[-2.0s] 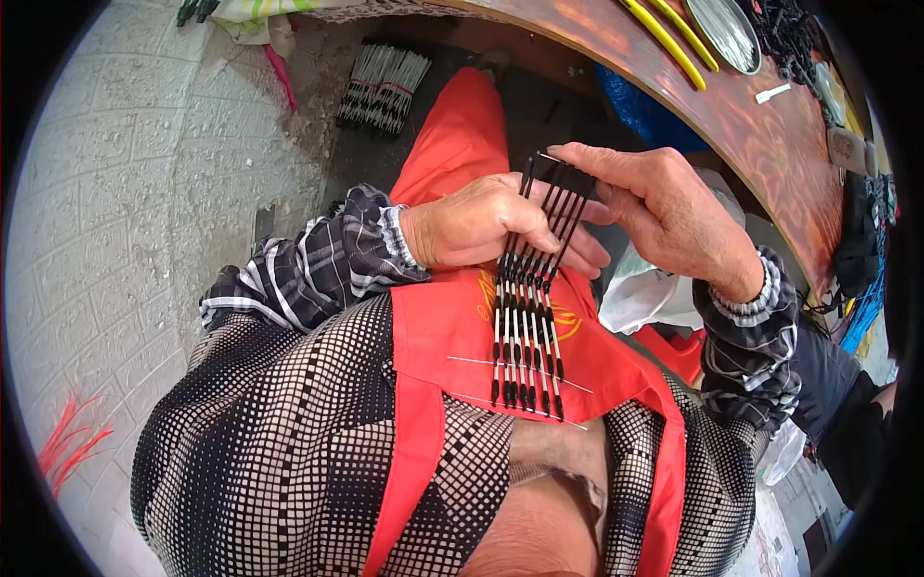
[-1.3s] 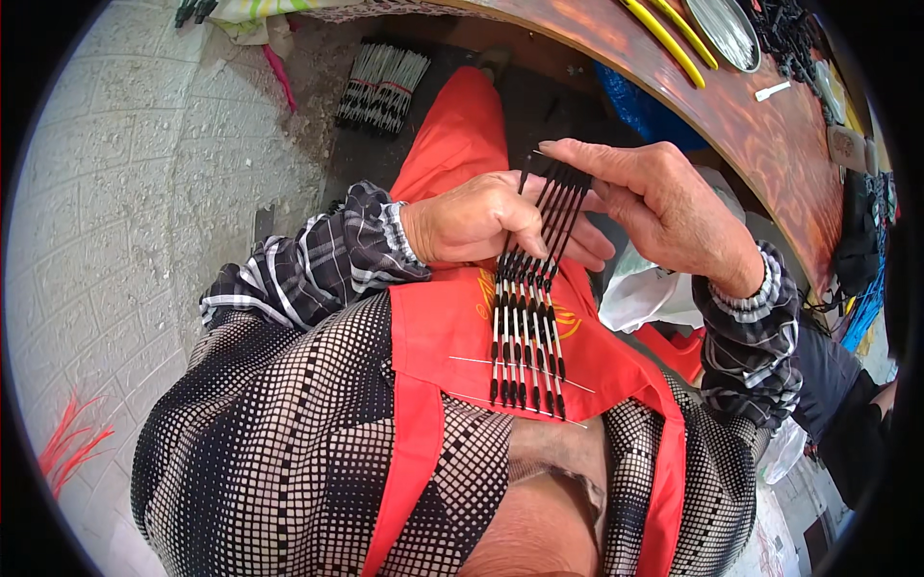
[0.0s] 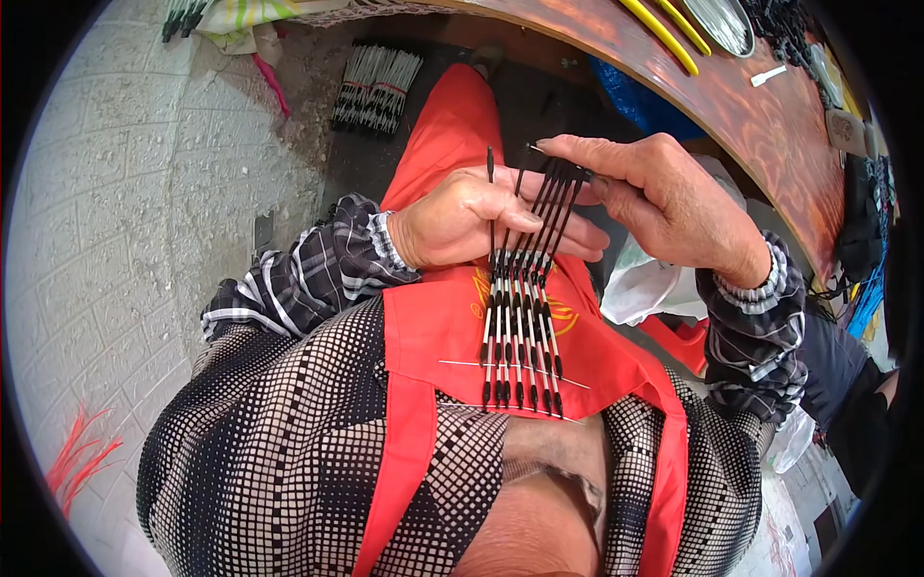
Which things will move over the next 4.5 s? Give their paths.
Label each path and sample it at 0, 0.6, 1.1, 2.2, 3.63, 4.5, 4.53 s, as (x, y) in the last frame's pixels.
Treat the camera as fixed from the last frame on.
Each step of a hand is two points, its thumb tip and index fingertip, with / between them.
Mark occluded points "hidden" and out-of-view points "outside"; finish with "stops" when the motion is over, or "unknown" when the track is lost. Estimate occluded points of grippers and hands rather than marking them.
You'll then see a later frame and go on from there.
wired bundle of black and white umbrella ribs: (521, 286) (521, 284) (522, 283) (520, 281) (521, 271) (497, 290) (502, 286)
left hand: (536, 215)/(597, 206) (544, 223)/(600, 214) (534, 240)/(600, 214) (526, 250)/(593, 233) (561, 197)/(573, 209) (497, 243)/(471, 210) (510, 246)/(491, 216)
right hand: (605, 191)/(559, 147) (604, 191)/(550, 139) (602, 197)/(551, 148) (609, 196)/(533, 137) (522, 343)/(478, 298) (496, 328)/(482, 291) (497, 325)/(483, 288)

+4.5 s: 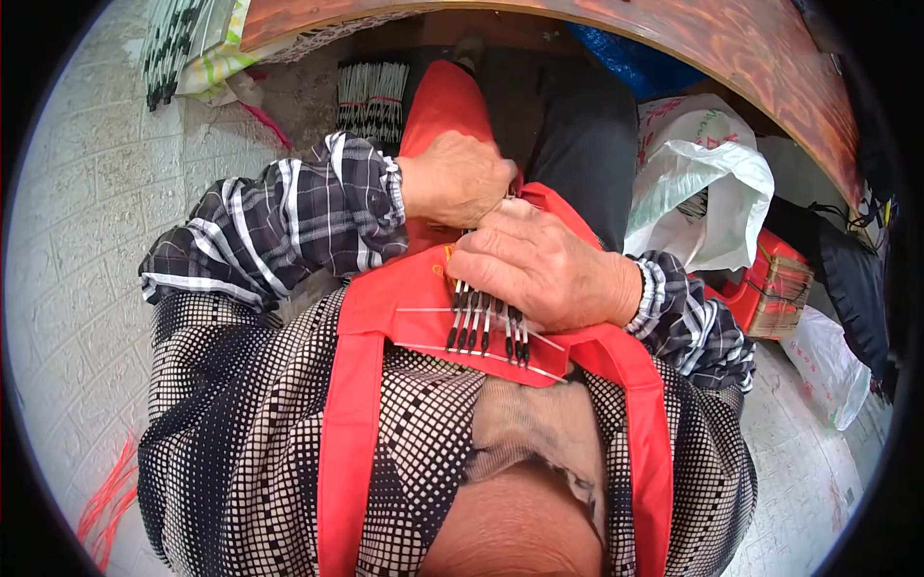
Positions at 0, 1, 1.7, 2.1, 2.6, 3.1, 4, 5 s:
wired bundle of black and white umbrella ribs: (497, 263) (525, 94) (522, 93) (520, 87) (522, 82) (535, 68) (541, 83) (536, 93)
left hand: (507, 222)/(485, 197) (456, 47)/(500, 37) outside outside (484, 7)/outside (505, 3)/outside outside outside
right hand: (484, 301)/(458, 265) (502, 54)/(494, 53) (498, 47)/(486, 44) (496, 51)/(486, 44) (497, 40)/(489, 36) (513, 39)/(503, 25) (519, 65)/(509, 64) (516, 53)/(505, 58)

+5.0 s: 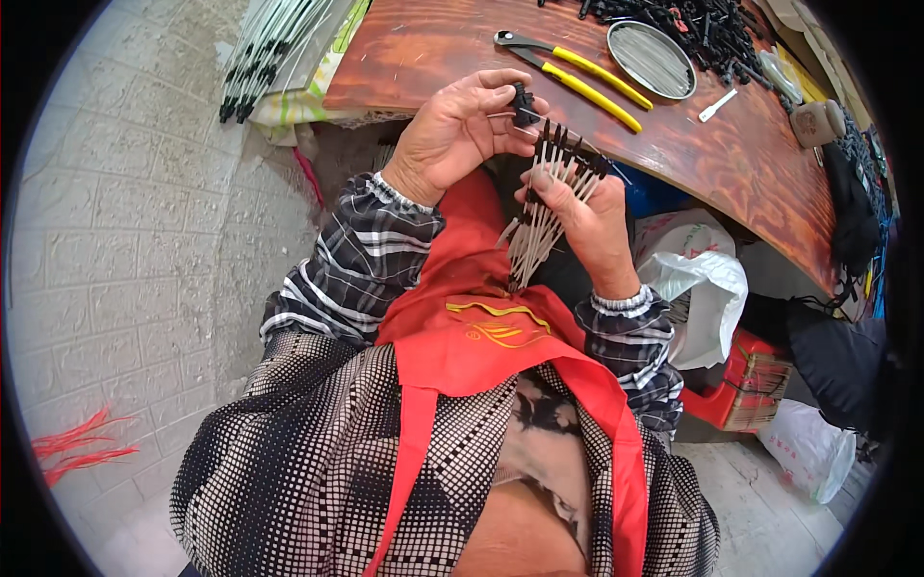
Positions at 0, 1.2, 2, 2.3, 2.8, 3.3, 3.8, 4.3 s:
black plastic umbrella runner: (523, 105) (532, 115) (529, 109) (528, 105) (527, 116) (531, 117) stops
left hand: (496, 87)/(525, 77) (504, 91)/(537, 89) (538, 140)/(546, 106) (538, 132)/(544, 108) (511, 97)/(537, 98) (509, 95)/(540, 93) (525, 140)/(543, 105) (536, 149)/(545, 106)

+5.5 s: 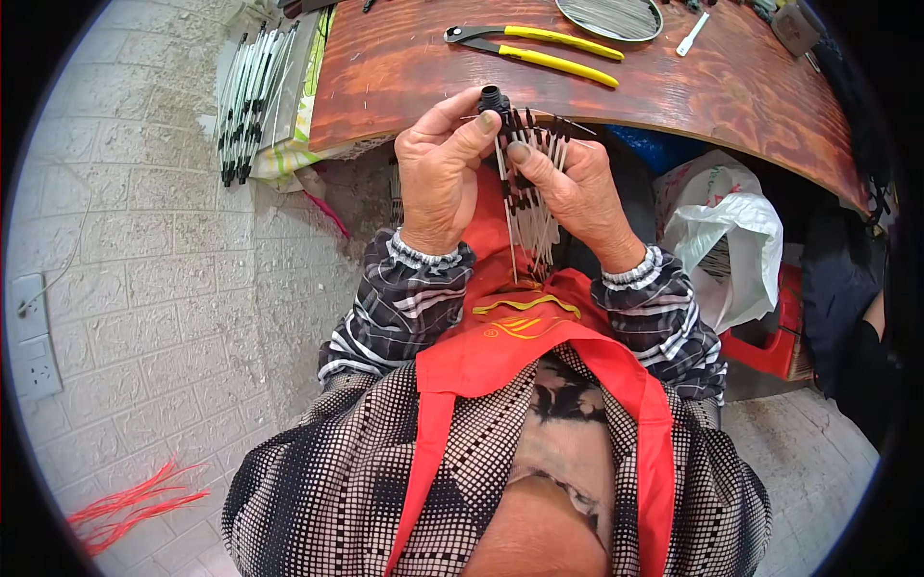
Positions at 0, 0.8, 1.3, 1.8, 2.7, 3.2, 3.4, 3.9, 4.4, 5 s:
wired bundle of black and white umbrella ribs: (530, 199) (522, 203) (513, 205) (505, 209) (494, 215) (490, 220) (489, 222) (490, 210) (487, 215) (487, 217)
black plastic umbrella runner: (494, 107) (486, 109) (473, 124) (476, 124) (450, 149) (449, 160) (453, 165) (451, 140) (449, 143) (449, 148)
left hand: (482, 116)/(483, 92) (475, 119)/(482, 91) (453, 134)/(474, 100) (452, 132)/(478, 105) (421, 158)/(450, 123) (421, 171)/(440, 134) (422, 173)/(440, 135) (418, 144)/(445, 110) (412, 145)/(448, 116) (419, 152)/(452, 120)
right hand: (511, 153)/(511, 164) (504, 151)/(508, 172) (496, 161)/(501, 178) (490, 167)/(506, 193) (481, 183)/(496, 198) (482, 182)/(494, 199) (483, 184)/(492, 202) (485, 168)/(484, 173) (481, 173)/(481, 170) (481, 179)/(483, 181)

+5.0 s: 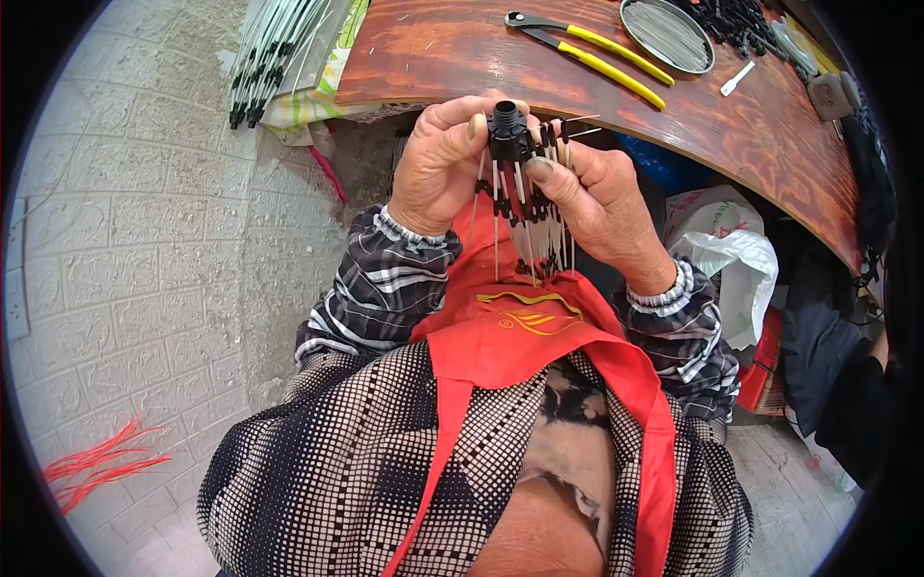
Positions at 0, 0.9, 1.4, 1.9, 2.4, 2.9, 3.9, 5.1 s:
wired bundle of black and white umbrella ribs: (530, 206) (552, 192) (557, 181) (557, 184) (552, 186) (551, 184) (550, 191) (555, 180)
black plastic umbrella runner: (507, 128) (552, 94) (548, 70) (542, 74) (539, 80) (541, 79) (543, 72) (538, 67)
left hand: (477, 125)/(514, 101) (521, 83)/(538, 55) (549, 68)/(542, 53) (519, 62)/(531, 61) (511, 68)/(531, 64) (518, 62)/(536, 62) (550, 79)/(559, 67) (536, 66)/(550, 56)
right hand: (533, 167)/(529, 169) (560, 137)/(550, 158) (555, 115)/(555, 141) (555, 127)/(554, 137) (554, 127)/(552, 139) (549, 126)/(552, 138) (545, 122)/(557, 138) (558, 127)/(558, 133)

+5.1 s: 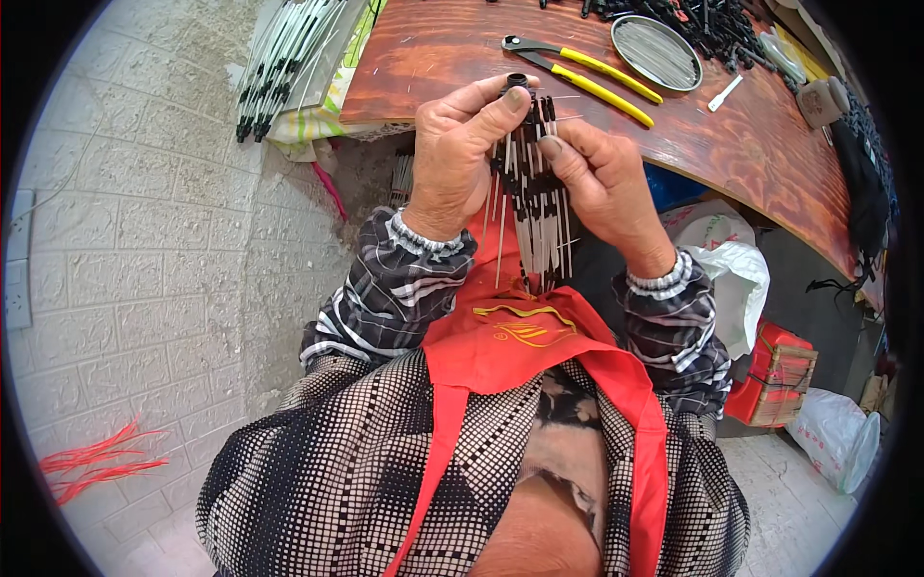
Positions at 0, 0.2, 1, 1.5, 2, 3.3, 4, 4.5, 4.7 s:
right hand: (537, 150)/(539, 155) (546, 148)/(547, 156) (529, 148)/(530, 149) (522, 151)/(534, 143) (532, 160)/(554, 136) (544, 155)/(547, 130) (545, 162)/(545, 129) (566, 178)/(576, 157) (549, 168)/(562, 146)

